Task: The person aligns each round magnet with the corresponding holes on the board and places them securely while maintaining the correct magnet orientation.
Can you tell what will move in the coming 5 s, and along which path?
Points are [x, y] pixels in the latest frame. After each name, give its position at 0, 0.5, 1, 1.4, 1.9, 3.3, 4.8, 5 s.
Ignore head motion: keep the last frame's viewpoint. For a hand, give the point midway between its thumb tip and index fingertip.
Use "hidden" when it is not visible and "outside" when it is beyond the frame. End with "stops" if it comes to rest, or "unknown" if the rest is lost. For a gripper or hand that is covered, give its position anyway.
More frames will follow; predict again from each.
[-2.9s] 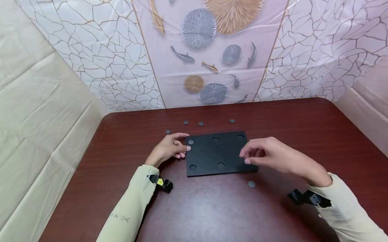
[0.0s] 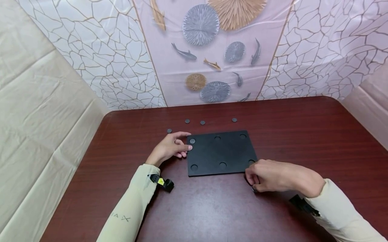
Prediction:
round dark gray magnet: [255, 189] [256, 189] [257, 190] [254, 187] [253, 184] [243, 165] [233, 155] [232, 153]
right hand: [257, 185] [259, 188] [261, 189] [257, 188] [256, 185] [246, 166] [236, 155] [234, 154]

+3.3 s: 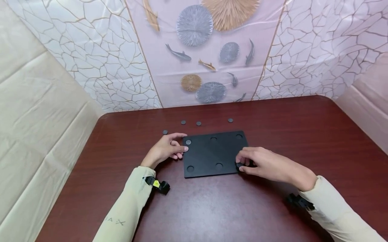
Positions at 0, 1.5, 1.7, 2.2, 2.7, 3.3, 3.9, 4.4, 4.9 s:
round dark gray magnet: [239, 165] [230, 155] [228, 154] [225, 150] [221, 145] [219, 141] [217, 138] stops
right hand: [242, 167] [232, 155] [230, 154] [227, 151] [223, 146] [221, 141] [220, 138] stops

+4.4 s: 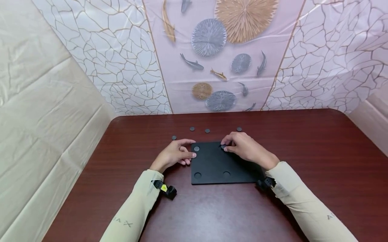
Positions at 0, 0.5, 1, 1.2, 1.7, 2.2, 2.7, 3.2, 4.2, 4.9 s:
right hand: [227, 147] [225, 147] [226, 147] [226, 146] [228, 147] [240, 132] [246, 126] [244, 128] [246, 130] [245, 132]

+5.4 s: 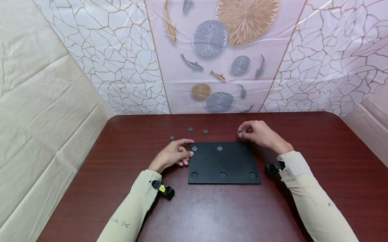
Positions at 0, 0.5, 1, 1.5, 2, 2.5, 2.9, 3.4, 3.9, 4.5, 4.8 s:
round dark gray magnet: [239, 133] [235, 135] [229, 136] [228, 139] [225, 142] [221, 145] [217, 149] [212, 153] [208, 156] [205, 158] [204, 159]
right hand: [242, 133] [239, 135] [232, 136] [230, 140] [228, 143] [224, 147] [219, 150] [214, 154] [211, 155] [208, 157] [207, 159]

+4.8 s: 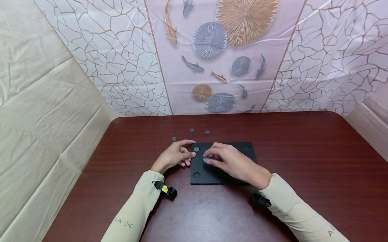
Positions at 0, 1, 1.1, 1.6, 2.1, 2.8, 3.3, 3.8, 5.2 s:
round dark gray magnet: [206, 159] [202, 166] [201, 166] [198, 171] [197, 175] stops
right hand: [209, 159] [205, 165] [205, 166] [202, 171] [201, 174] [200, 176] [199, 174] [199, 175] [203, 158]

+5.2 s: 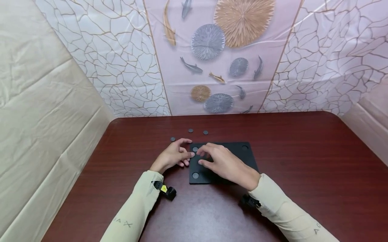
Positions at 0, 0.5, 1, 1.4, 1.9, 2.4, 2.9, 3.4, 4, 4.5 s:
right hand: [201, 158] [206, 143] [211, 133] stops

